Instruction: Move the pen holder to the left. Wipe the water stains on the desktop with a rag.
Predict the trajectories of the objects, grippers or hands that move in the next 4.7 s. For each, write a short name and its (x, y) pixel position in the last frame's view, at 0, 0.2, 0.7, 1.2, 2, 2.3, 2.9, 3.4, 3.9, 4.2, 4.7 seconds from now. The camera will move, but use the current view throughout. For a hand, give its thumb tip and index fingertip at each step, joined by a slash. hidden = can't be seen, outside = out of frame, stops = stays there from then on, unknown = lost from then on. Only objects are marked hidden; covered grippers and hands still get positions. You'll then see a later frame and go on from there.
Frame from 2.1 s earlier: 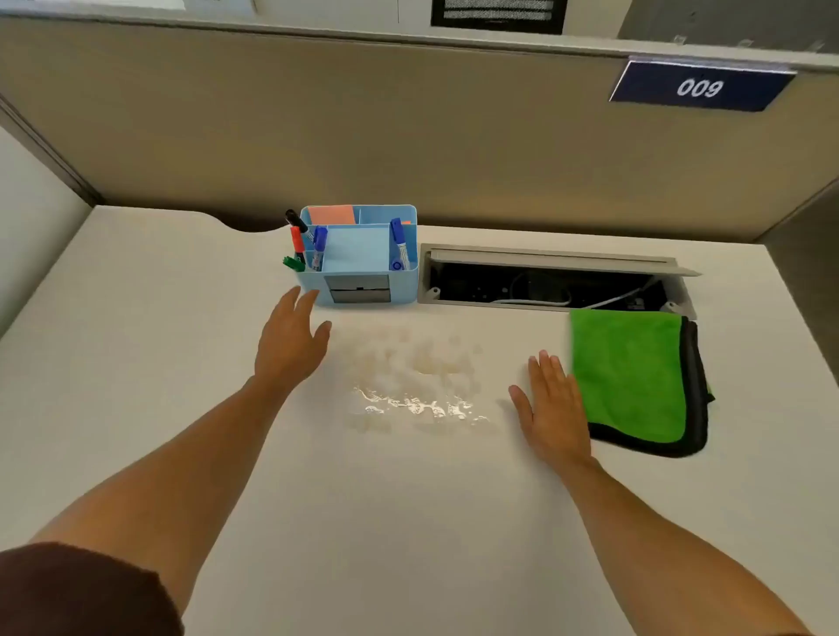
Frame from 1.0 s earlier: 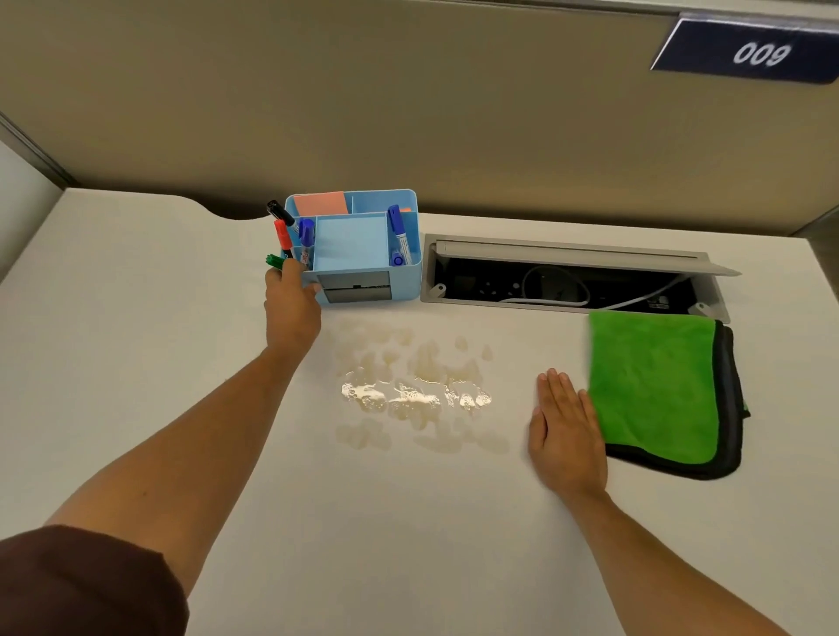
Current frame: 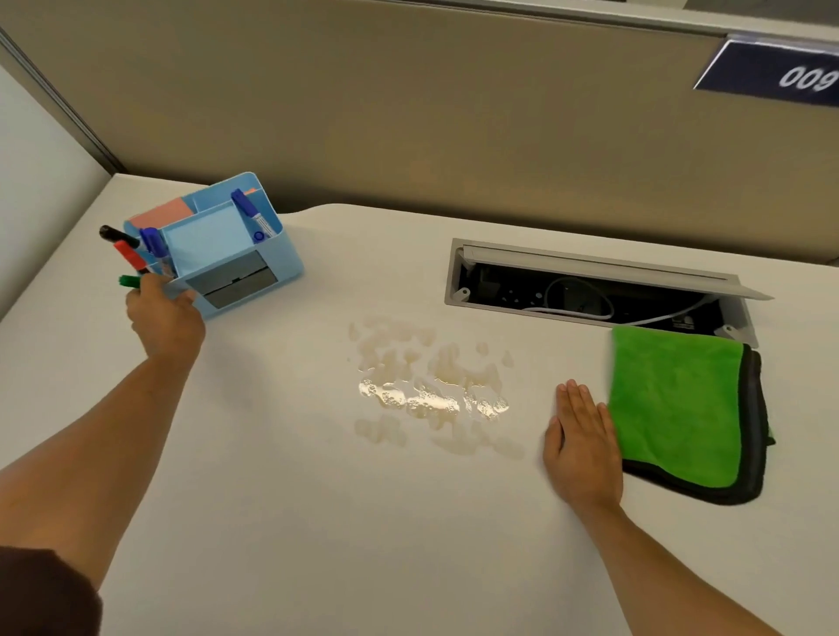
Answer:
light blue pen holder with markers: (216, 245) (223, 247) (236, 245) stops
green rag with black trim: (688, 413) (688, 413) (688, 413) (688, 413) (689, 405) (617, 375) (421, 336) (427, 289) (381, 343) (441, 376) (525, 418)
left hand: (186, 292)/(169, 283) (191, 292)/(177, 280) (236, 301)/(185, 266) (303, 398)/(284, 373) (309, 402)/(292, 375) (310, 402)/(292, 374) (306, 403)/(292, 373) stops
right hand: (559, 420)/(564, 391) (559, 420)/(564, 391) (560, 421)/(565, 391) (562, 421)/(566, 390) (643, 403)/(665, 379) (574, 377)/(588, 349) (398, 363)/(382, 328) (401, 303)/(391, 275) (363, 382)/(341, 346) (420, 408)/(402, 366) (474, 413)/(494, 378)

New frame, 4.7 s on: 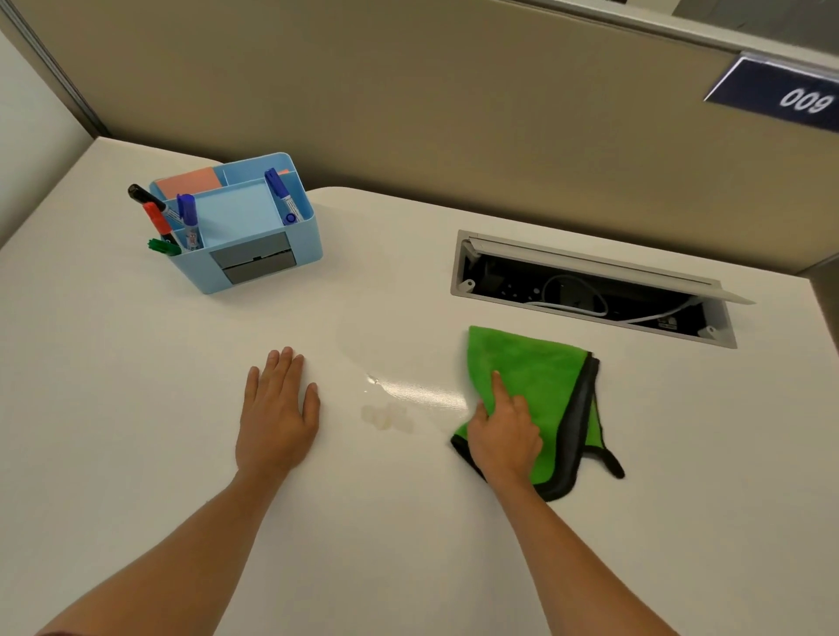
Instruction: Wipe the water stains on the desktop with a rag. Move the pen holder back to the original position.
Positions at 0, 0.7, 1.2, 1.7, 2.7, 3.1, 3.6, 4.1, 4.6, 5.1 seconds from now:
light blue pen holder with markers: (240, 223) (240, 223) (240, 223) (240, 223) (240, 223) (240, 223) (240, 223) (240, 223) (249, 214) (376, 221)
green rag with black trim: (532, 408) (487, 409) (568, 422) (445, 352) (538, 421) (480, 427) (420, 421) (522, 398) (534, 404) (532, 404)
left hand: (310, 387)/(295, 355) (299, 400)/(288, 375) (300, 434)/(285, 400) (299, 436)/(283, 397) (299, 436)/(282, 397) (299, 436)/(282, 397) (300, 437)/(282, 397) (253, 318)/(213, 294) (225, 252)/(205, 242) (343, 246)/(328, 232)
right hand: (482, 402)/(501, 368) (448, 430)/(453, 389) (512, 403)/(532, 379) (396, 358)/(402, 321) (483, 419)/(496, 378) (426, 456)/(428, 401) (368, 449)/(375, 396) (478, 399)/(498, 361) (490, 409)/(509, 370) (480, 410)/(498, 370)

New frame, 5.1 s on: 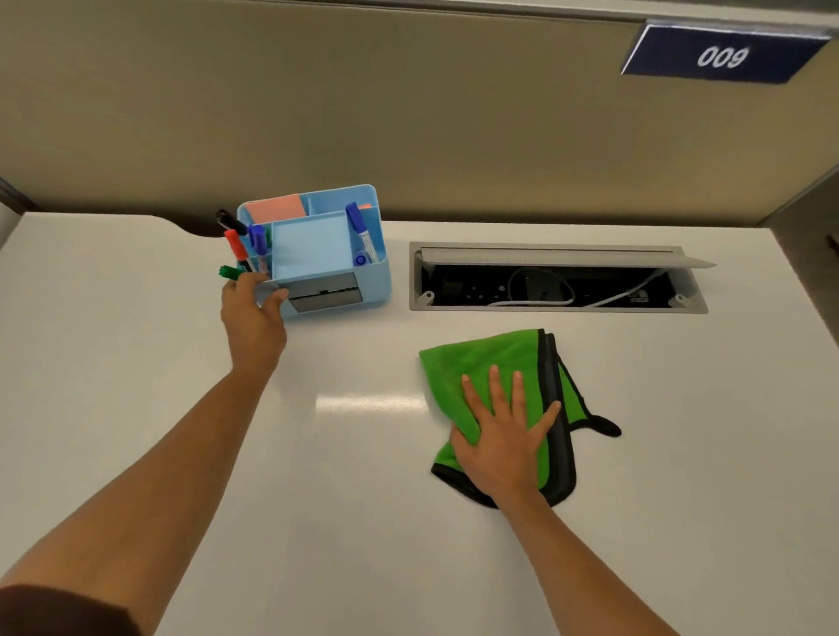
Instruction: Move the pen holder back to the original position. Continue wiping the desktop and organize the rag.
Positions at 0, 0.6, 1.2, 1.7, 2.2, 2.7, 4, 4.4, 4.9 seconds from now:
light blue pen holder with markers: (315, 252) (343, 250) (342, 258) stops
green rag with black trim: (502, 413) (416, 409) (422, 420) (374, 403) (397, 396) (503, 421) (503, 477) (427, 520) (418, 497)
left hand: (281, 285)/(265, 273) (308, 281)/(293, 268) (305, 289)/(290, 270) (273, 432)/(267, 416) (278, 464)/(264, 437) (278, 464)/(263, 436) (295, 473)/(293, 452) (449, 499)/(417, 461) (478, 488)/(429, 436)
right hand: (454, 426)/(467, 381) (366, 441)/(373, 390) (378, 446)/(383, 394) (323, 434)/(327, 384) (356, 422)/(355, 374) (450, 426)/(466, 382) (449, 513)/(454, 460) (415, 609)/(402, 532) (585, 511)/(587, 473)

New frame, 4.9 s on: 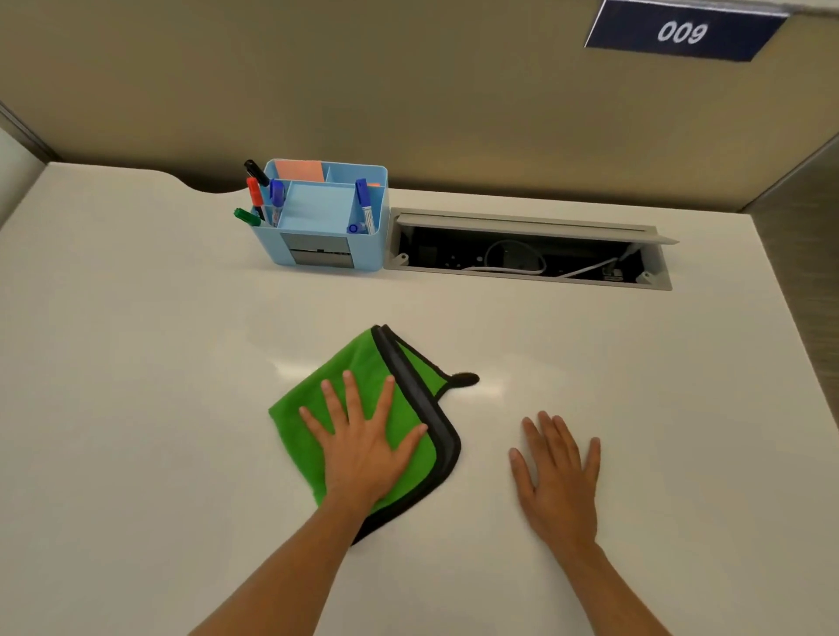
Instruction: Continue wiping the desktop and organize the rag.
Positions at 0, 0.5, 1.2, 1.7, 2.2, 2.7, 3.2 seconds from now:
green rag with black trim: (367, 428) (322, 350) (471, 417) (463, 426) (530, 382) (617, 356) (623, 358)
left hand: (421, 423)/(385, 377) (365, 330)/(346, 305) (514, 429)/(509, 395) (388, 381)/(377, 359) (367, 395)/(357, 367) stops
right hand: (519, 454)/(529, 425) (521, 452)/(530, 422) (544, 422)/(560, 406) (496, 400)/(530, 385) (569, 362)/(578, 348) (660, 344)/(669, 341) (665, 355)/(710, 347)

